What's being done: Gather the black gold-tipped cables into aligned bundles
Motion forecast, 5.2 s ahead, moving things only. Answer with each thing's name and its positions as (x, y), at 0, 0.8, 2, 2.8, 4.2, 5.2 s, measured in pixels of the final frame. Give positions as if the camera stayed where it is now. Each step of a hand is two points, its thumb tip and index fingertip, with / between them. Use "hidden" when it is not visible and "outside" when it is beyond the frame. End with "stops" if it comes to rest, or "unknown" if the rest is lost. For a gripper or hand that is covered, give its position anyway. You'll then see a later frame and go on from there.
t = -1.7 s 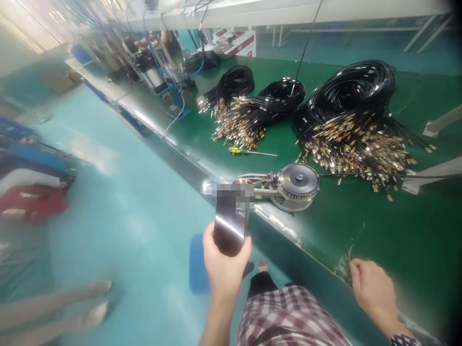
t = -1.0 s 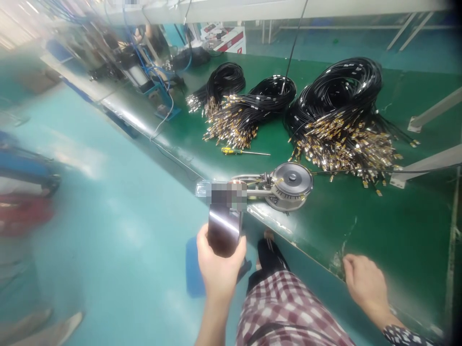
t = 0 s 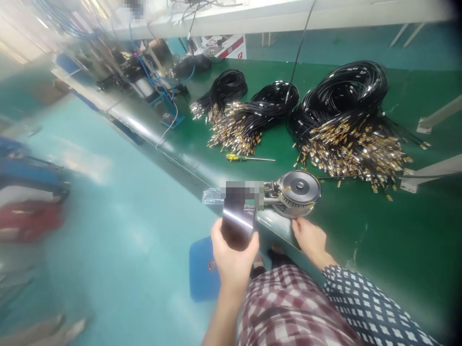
black smartphone: (239, 218) (249, 237) (253, 239) (248, 241) (288, 281) (305, 335)
left hand: (254, 232)/(227, 219) (258, 257)/(231, 234) (260, 259)/(234, 236) (256, 261)/(230, 239) (313, 315)/(268, 291) outside/(283, 343)
right hand: (295, 222)/(298, 229) (290, 222)/(292, 227) (293, 223)/(296, 229) (292, 224)/(294, 229) (430, 304)/(424, 304) (431, 312)/(427, 312)

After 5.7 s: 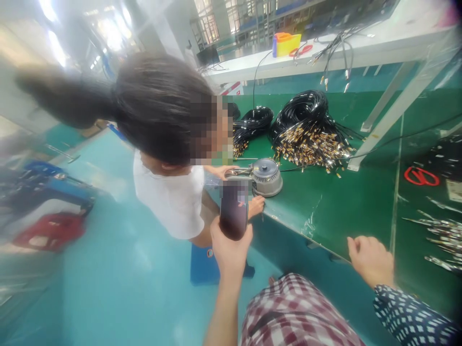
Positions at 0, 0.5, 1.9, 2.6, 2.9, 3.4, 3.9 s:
black smartphone: (234, 210) (231, 211) (227, 207) stops
left hand: (246, 224)/(224, 217) (245, 225)/(223, 218) (240, 221)/(219, 214) stops

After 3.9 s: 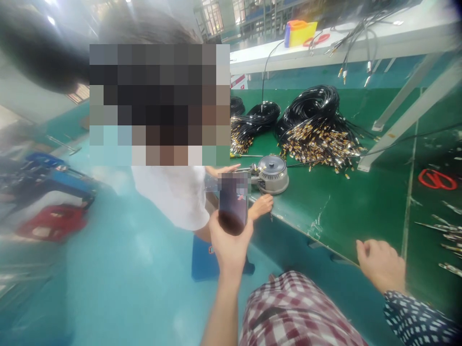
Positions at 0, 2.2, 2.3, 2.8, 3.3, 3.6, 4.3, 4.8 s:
black smartphone: (233, 205) (224, 210) (224, 210) (227, 209) stops
left hand: (248, 219)/(225, 210) (239, 225)/(216, 217) (239, 225)/(216, 217) (243, 224)/(220, 216) stops

